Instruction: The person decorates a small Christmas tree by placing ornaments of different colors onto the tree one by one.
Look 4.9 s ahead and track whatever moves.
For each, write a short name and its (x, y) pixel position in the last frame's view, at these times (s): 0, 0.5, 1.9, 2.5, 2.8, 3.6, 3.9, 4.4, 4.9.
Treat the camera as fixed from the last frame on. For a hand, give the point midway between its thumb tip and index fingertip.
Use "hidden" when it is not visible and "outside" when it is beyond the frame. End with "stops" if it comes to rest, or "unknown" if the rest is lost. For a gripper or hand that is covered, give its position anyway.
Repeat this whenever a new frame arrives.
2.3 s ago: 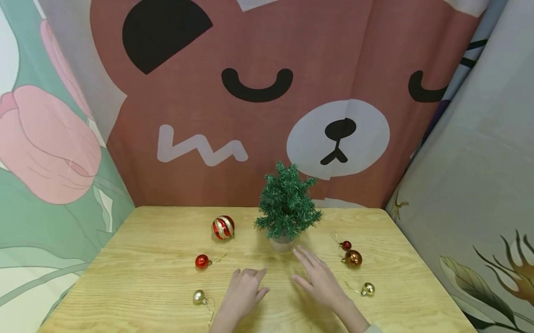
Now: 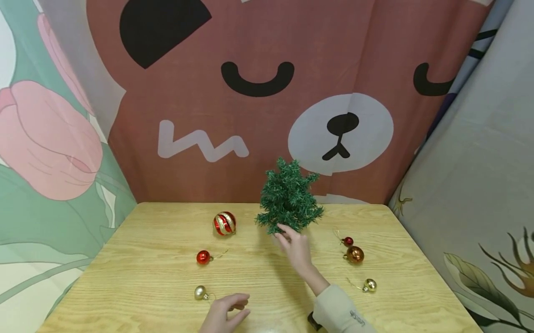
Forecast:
small pale gold ball ornament: (200, 292) (200, 292) (200, 292) (200, 292) (200, 291) (202, 290) (207, 285) (219, 276) (232, 268)
left hand: (253, 305) (241, 303) (203, 281) (198, 289) (199, 291) (202, 293) (207, 288) (220, 278) (234, 268)

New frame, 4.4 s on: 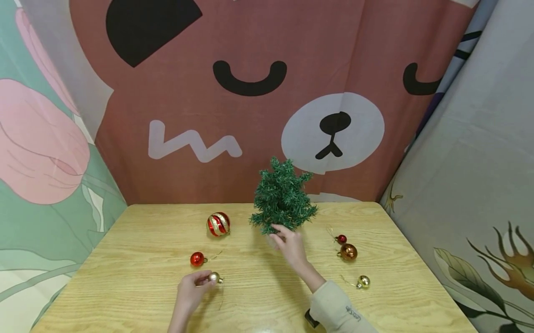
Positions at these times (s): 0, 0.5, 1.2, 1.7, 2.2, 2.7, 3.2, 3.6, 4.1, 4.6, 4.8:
small pale gold ball ornament: (214, 277) (227, 269) (240, 254) (248, 245) (254, 240) (256, 234) (258, 229) (260, 228) (259, 227) (254, 226) (253, 227)
left hand: (215, 279) (229, 270) (241, 255) (249, 245) (255, 239) (258, 234) (260, 228) (260, 228) (260, 226) (256, 226) (255, 226)

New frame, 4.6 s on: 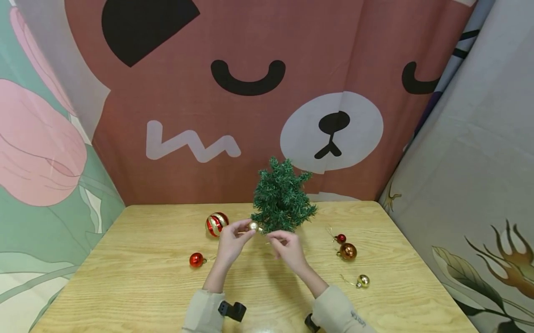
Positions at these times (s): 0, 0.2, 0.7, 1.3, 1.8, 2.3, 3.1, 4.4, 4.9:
small pale gold ball ornament: (254, 227) (252, 227) (254, 227) (255, 225) (254, 227) (254, 231) (254, 240) (268, 242) (265, 244)
left hand: (255, 226) (254, 226) (255, 226) (257, 224) (257, 227) (257, 230) (258, 241) (262, 249) (264, 250)
right hand: (271, 238) (270, 237) (270, 232) stops

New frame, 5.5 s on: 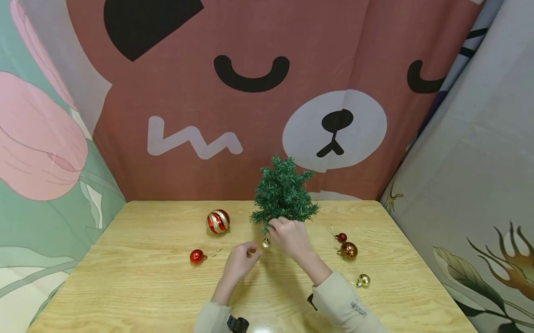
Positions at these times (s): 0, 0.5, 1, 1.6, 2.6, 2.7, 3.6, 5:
left hand: (263, 251) (257, 256) (250, 260) (241, 260) (222, 256) (219, 255) (194, 255) (196, 256)
right hand: (271, 226) (267, 220) (270, 213) stops

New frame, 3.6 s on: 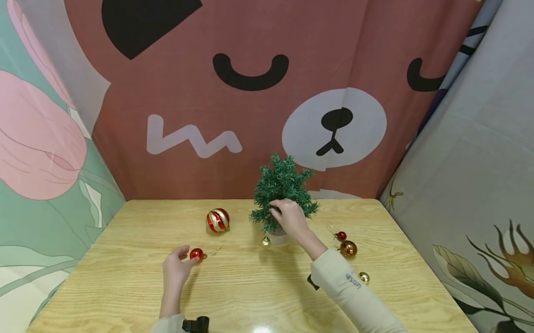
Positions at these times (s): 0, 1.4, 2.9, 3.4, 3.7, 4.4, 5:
shiny red ball ornament: (196, 255) (197, 254) (207, 244) (214, 242) (219, 240) (235, 234) (244, 224)
left hand: (193, 254) (196, 255) (207, 244) (214, 243) (219, 241) (232, 236) (243, 226)

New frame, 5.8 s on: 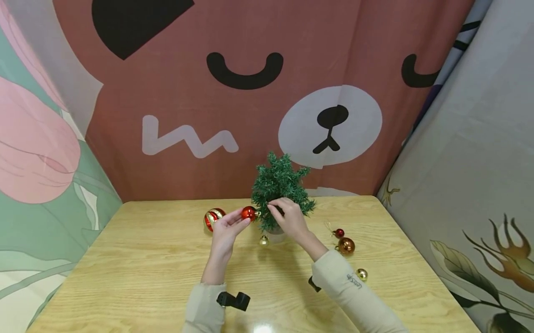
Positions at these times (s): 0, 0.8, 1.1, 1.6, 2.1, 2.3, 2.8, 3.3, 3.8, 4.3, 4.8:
left hand: (249, 215) (251, 214) (252, 215) (249, 215) (249, 213) (251, 210) (254, 204) (253, 203) (254, 201) (255, 203) (256, 206)

